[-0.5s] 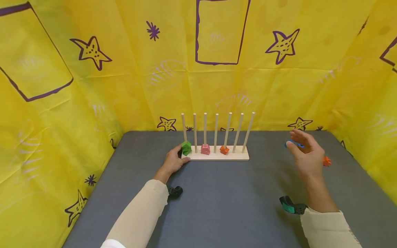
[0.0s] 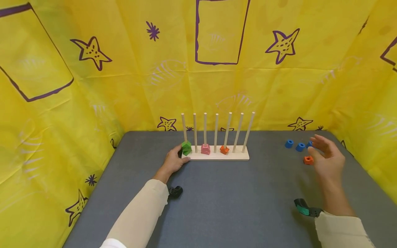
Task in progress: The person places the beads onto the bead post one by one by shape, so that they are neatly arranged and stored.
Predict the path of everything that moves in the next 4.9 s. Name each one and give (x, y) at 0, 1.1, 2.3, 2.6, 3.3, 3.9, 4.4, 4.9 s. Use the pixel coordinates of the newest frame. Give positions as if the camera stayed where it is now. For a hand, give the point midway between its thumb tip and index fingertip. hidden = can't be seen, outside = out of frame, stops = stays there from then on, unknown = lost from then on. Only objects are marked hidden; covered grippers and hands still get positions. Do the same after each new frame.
orange star-shaped bead: (308, 161) (308, 161) (307, 160) (308, 158) (314, 146) (307, 132) (297, 124) (280, 114)
right hand: (313, 142) (312, 155) (309, 160) (310, 159) (312, 146) (305, 133) (295, 122) (277, 113)

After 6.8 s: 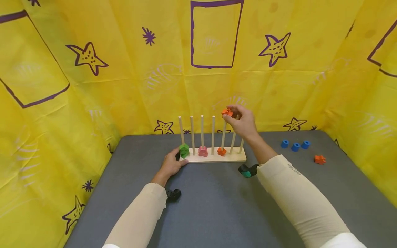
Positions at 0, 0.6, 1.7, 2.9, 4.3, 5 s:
orange star-shaped bead: (228, 112) (226, 124) (222, 143) (222, 147) stops
right hand: (223, 112) (224, 119) (220, 142) (223, 146) (272, 142) (322, 133)

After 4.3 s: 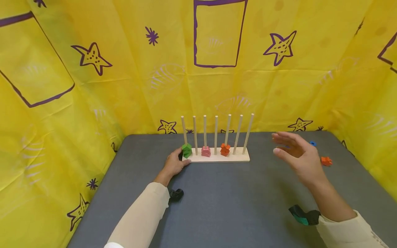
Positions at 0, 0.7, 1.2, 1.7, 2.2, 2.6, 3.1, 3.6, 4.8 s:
orange star-shaped bead: (326, 161) (326, 161) (326, 161) (326, 161) (326, 161) (326, 161) (325, 161) (328, 157) (304, 124)
right hand: (276, 142) (328, 134) (345, 138) (345, 144) (337, 154) (329, 153) (325, 158) (326, 156) (303, 124)

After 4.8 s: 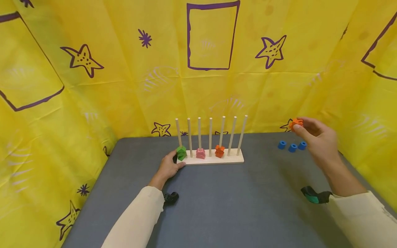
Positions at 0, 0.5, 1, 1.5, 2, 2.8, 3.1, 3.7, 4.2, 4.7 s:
orange star-shaped bead: (297, 124) (267, 113) (240, 106) (230, 107) (225, 113) (224, 122) (223, 128) (221, 137) (220, 142) (220, 144)
right hand: (295, 125) (265, 112) (237, 106) (225, 105) (220, 111) (221, 118) (220, 124) (219, 135) (219, 140) (221, 139)

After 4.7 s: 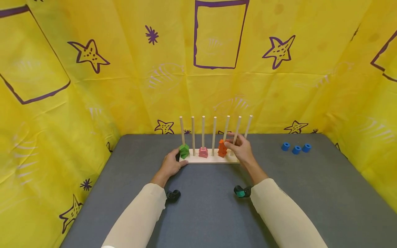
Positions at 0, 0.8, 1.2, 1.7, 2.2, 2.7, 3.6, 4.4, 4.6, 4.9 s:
blue cylindrical bead: (285, 147) (285, 147) (285, 147) (285, 147) (285, 147) (286, 147) (286, 146) (281, 126) (277, 122) (269, 117)
right hand: (224, 139) (245, 142) (274, 134) (293, 134) (290, 139) (287, 142) (285, 144) (281, 123) (276, 119) (268, 114)

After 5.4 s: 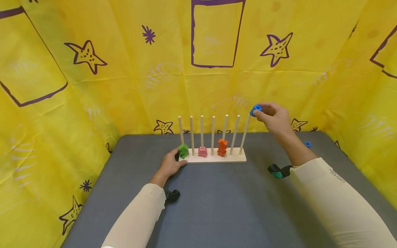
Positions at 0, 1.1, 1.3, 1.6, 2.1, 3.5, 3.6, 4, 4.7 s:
blue cylindrical bead: (256, 111) (249, 121) (247, 125) (246, 128) (245, 135) (240, 152) stops
right hand: (254, 109) (246, 120) (245, 123) (244, 127) (243, 134) (241, 149) (242, 148) (248, 142) (284, 125)

